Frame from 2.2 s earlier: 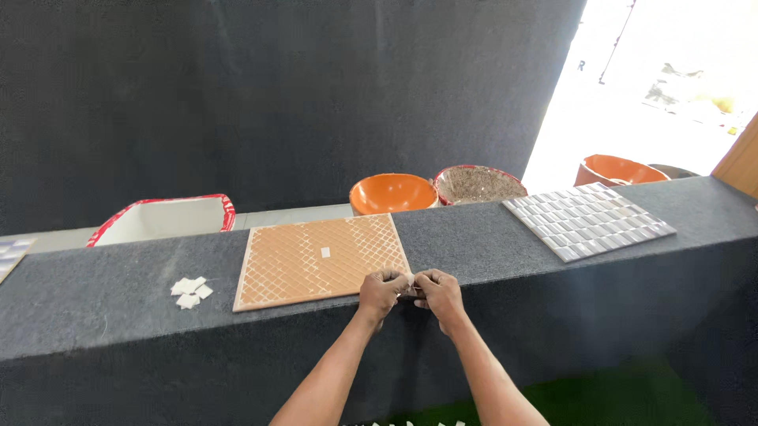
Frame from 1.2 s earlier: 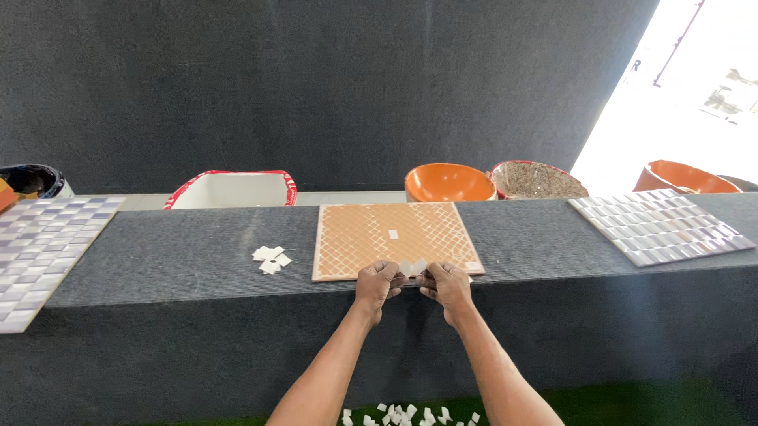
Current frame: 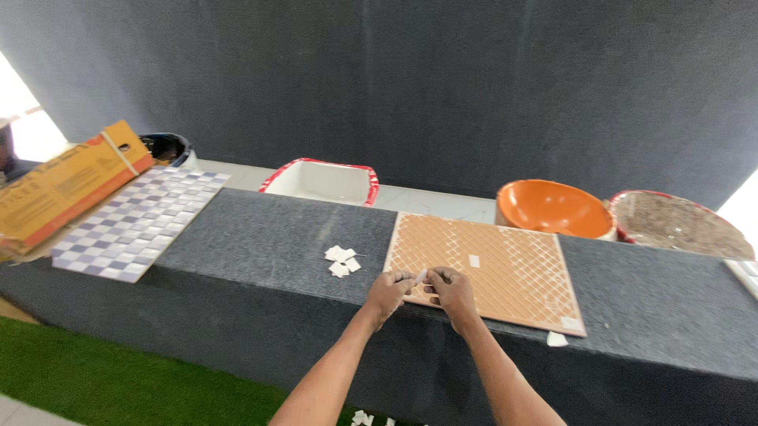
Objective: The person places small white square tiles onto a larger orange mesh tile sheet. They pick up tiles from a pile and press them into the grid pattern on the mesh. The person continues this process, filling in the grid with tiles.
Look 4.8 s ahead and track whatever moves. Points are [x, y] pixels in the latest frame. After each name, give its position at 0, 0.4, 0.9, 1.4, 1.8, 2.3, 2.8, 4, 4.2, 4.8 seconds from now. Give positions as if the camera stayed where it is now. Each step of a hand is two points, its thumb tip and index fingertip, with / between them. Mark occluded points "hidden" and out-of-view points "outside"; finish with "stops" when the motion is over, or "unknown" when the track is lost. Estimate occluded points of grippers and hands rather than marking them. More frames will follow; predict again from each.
small white adhesive square: [420, 276] [406, 269] [404, 267] [395, 271] [384, 273] [383, 274] [383, 276] [387, 287] stops
left hand: [415, 282]/[414, 280] [402, 264]/[401, 275] [404, 259]/[402, 270] [392, 269]/[394, 267] [383, 270]/[384, 270] [377, 274]/[381, 272] [377, 277]/[381, 274] [385, 290]/[381, 279] stops
right hand: [426, 271]/[425, 274] [407, 262]/[409, 266] [408, 260]/[410, 266] [403, 266]/[407, 271] [386, 266]/[401, 279] [385, 268]/[404, 279] [386, 272]/[403, 280] [393, 279]/[405, 279] stops

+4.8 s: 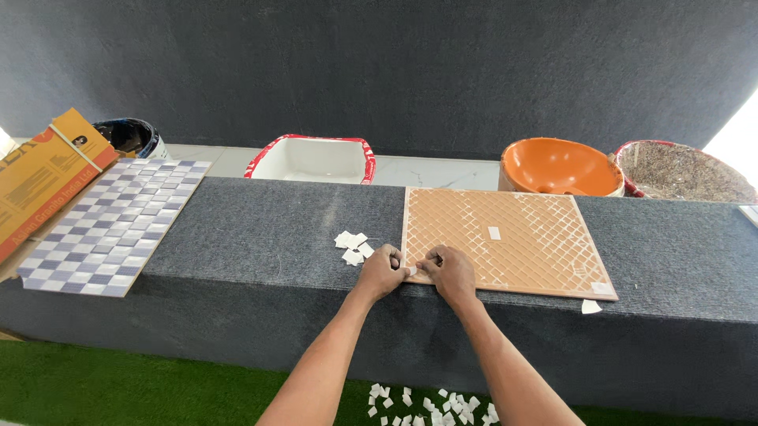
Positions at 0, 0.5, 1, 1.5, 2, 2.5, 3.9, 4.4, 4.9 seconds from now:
right hand: [420, 262]/[429, 257] [425, 265]/[425, 257] [413, 265]/[427, 258] [411, 271]/[427, 260] [411, 276]/[426, 261] [418, 276]/[428, 259] stops

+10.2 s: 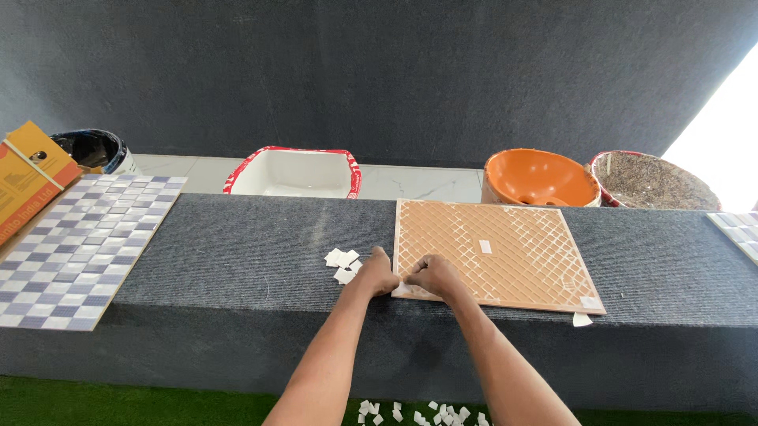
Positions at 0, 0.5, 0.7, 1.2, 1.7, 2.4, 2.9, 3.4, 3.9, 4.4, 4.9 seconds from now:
left hand: [398, 283]/[375, 251] [403, 286]/[387, 268] stops

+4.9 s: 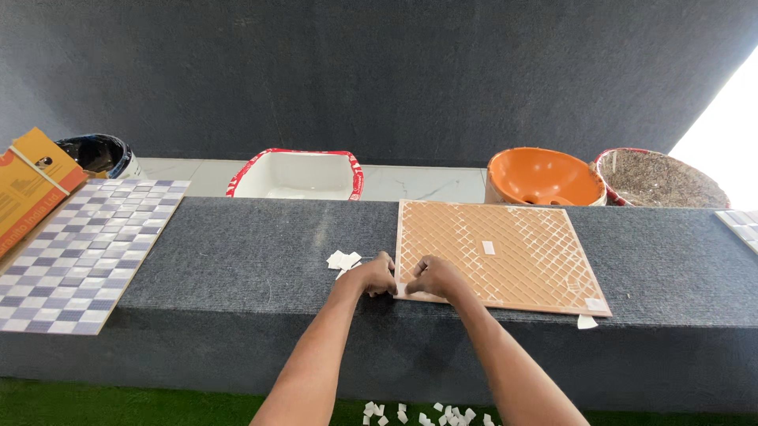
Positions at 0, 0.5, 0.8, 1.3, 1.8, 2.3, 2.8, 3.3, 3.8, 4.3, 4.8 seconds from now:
left hand: [395, 293]/[390, 271] [406, 296]/[386, 261] [400, 294]/[390, 269] [398, 284]/[389, 268] [403, 280]/[390, 268] [398, 275]/[389, 266] [398, 277]/[391, 269] [399, 280]/[391, 270] [397, 278]/[392, 269] [405, 284]/[391, 270] [399, 290]/[391, 271]

